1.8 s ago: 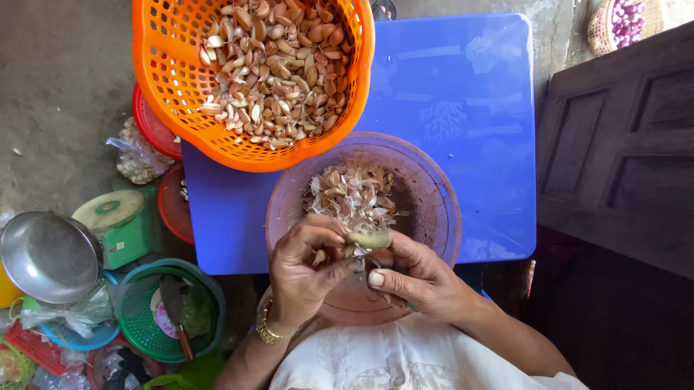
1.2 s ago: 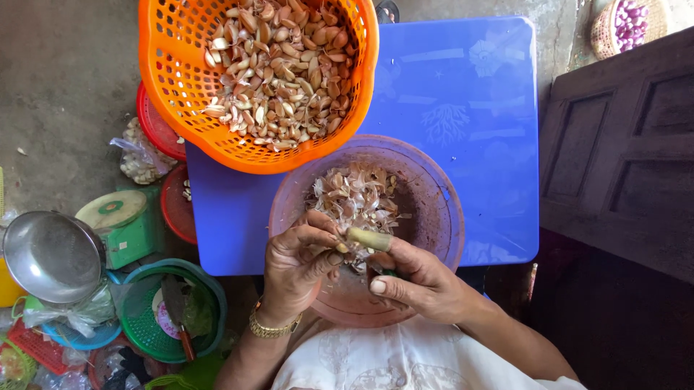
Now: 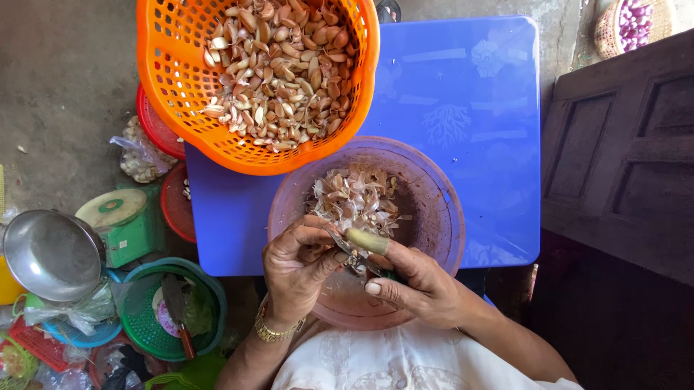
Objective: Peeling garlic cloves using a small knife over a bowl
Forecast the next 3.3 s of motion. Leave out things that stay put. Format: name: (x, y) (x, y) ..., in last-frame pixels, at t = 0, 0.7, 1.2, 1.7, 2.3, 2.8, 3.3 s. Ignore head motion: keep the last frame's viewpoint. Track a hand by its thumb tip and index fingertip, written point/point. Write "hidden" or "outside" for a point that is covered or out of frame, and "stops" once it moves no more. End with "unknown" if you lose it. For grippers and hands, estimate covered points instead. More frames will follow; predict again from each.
small green-handled knife: (367, 266) (369, 267) (383, 271) (372, 274) (374, 268) (365, 271) (347, 272)
garlic clove: (340, 245) (341, 246) (342, 251) (340, 248) (342, 246) (328, 258) (328, 255)
left hand: (344, 257)/(333, 240) (344, 264)/(333, 239) (338, 260)/(328, 250) (338, 258)/(325, 249) (336, 258)/(324, 250) (329, 268)/(313, 259) (332, 266)/(313, 262)
right hand: (369, 286)/(350, 233) (370, 284)/(348, 242) (380, 282)/(362, 225) (374, 295)/(351, 240) (372, 284)/(351, 239) (364, 285)/(354, 211) (358, 288)/(332, 247)

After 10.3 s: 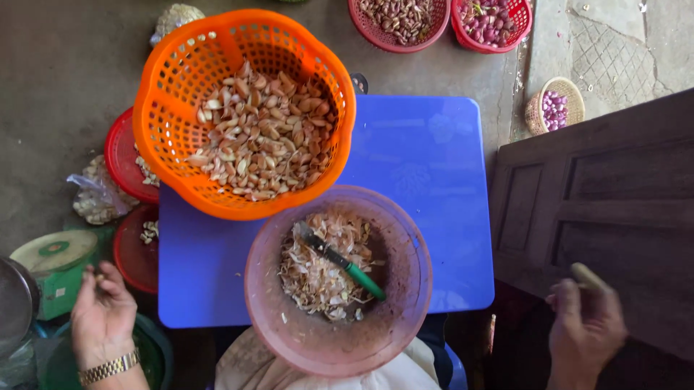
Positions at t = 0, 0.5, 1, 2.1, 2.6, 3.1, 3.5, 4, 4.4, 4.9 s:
small green-handled knife: (343, 263) (340, 259) (341, 266) (355, 282) (336, 290) (347, 294) (337, 311) (338, 311) (345, 307) (351, 306)
garlic clove: hidden (199, 303) (268, 293) (287, 290) (325, 300) (306, 284) (312, 295) (309, 300) (323, 294) (296, 285)
left hand: (91, 271)/(91, 268) (194, 297)/(199, 282) (277, 307)/(279, 286) (292, 295)/(300, 276) (329, 304)/(325, 298) (314, 300)/(308, 281) (312, 304)/(305, 296) (309, 311)/(301, 301) (322, 306)/(314, 299) (296, 299)/(297, 279)
right hand: (557, 283)/(565, 268) (362, 277)/(365, 275) (354, 289)/(338, 240) (346, 306)/(336, 258) (339, 310)/(329, 252) (353, 310)/(328, 272) (336, 328)/(318, 282) (332, 327)/(313, 283) (338, 319)/(320, 282) (351, 320)/(333, 286)

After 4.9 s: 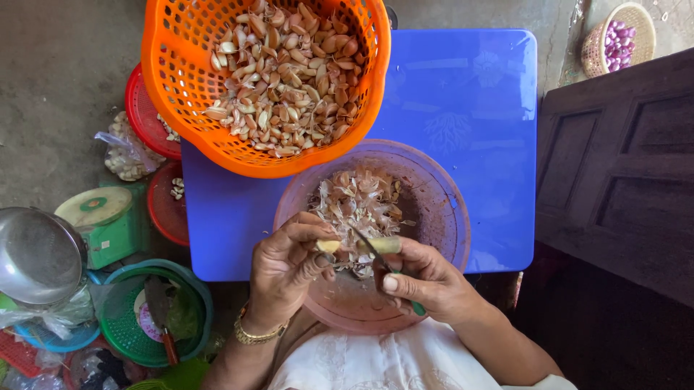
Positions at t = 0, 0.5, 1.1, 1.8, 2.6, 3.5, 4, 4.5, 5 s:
small green-handled knife: (384, 266) (372, 268) (385, 273) (374, 261) (367, 272) (365, 268) (384, 270) (339, 303) (337, 303)
garlic clove: (327, 246) (341, 247) (335, 240) (337, 250) (336, 247) (345, 248) (347, 255) (307, 281) (313, 283)
left hand: (328, 260)/(328, 240) (348, 265)/(339, 250) (328, 254)/(321, 241) (334, 260)/(331, 237) (331, 260)/(331, 238) (342, 265)/(335, 245) (340, 267)/(339, 244) (297, 297)/(300, 274) (311, 297)/(308, 280)
right hand: (386, 282)/(365, 247) (377, 282)/(349, 240) (386, 276)/(362, 227) (379, 269)/(358, 233) (375, 282)/(358, 225) (373, 284)/(350, 240) (388, 273)/(362, 235) (350, 316)/(330, 258) (345, 319)/(321, 280)

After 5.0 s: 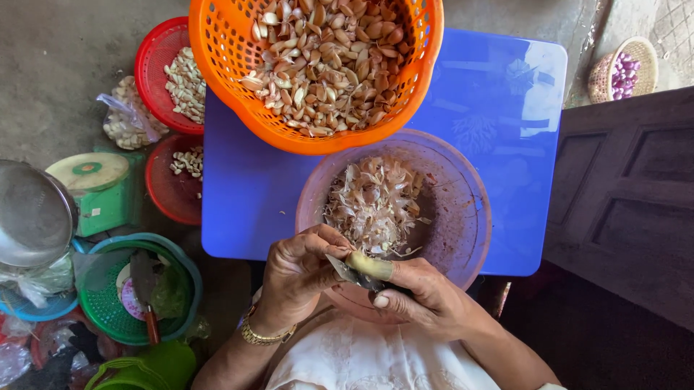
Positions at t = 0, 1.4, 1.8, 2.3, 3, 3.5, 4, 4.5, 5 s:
small green-handled knife: (371, 283) (449, 233) (413, 246) (414, 236) (437, 240) (443, 247) (420, 250) (413, 250) (413, 248)
garlic clove: hidden hidden hidden hidden (380, 20) (385, 195) (392, 220) (385, 229) (394, 236)
left hand: (345, 275)/(341, 258) (163, 208)/(142, 198) (258, 131)/(259, 113) (342, 24)/(343, 41) (383, 25)/(387, 18) (387, 207)/(396, 193) (396, 232)/(394, 217) (392, 240)/(385, 225) (393, 247)/(387, 238)
right hand: (378, 299)/(355, 259) (422, 242)/(425, 243) (391, 258)/(398, 203) (404, 255)/(403, 198) (425, 242)/(424, 184) (440, 254)/(419, 205) (425, 266)/(405, 210) (417, 268)/(398, 218) (418, 263)/(394, 223)

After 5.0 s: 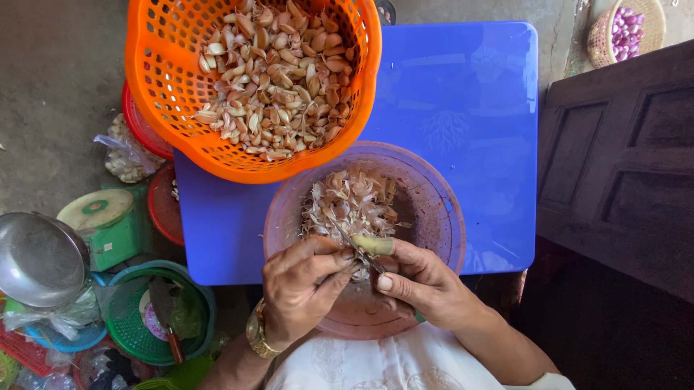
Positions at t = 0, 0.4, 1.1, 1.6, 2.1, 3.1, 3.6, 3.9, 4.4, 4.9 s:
small green-handled knife: (375, 265) (380, 274) (370, 279) (378, 272) (397, 273) (361, 286) (363, 283) (365, 280) (377, 280) (377, 280)
garlic clove: (352, 256) (347, 252) (342, 257) (344, 249) (332, 250) (334, 261) (337, 263) (342, 265) (346, 264) (352, 269)
left hand: (354, 267)/(345, 260) (359, 280)/(341, 249) (344, 272)/(334, 251) (344, 264)/(338, 238) (326, 261)/(326, 243) (330, 280)/(327, 254) (337, 284)/(331, 258) (345, 283)/(336, 264) (342, 278)/(337, 260) (346, 279)/(343, 266)
right hand: (379, 282)/(356, 241) (381, 283)/(354, 246) (375, 299)/(349, 247) (381, 282)/(357, 238) (396, 268)/(379, 219) (368, 302)/(344, 248) (368, 300)/(343, 253) (368, 294)/(345, 258) (395, 292)/(359, 249) (393, 292)/(357, 257)

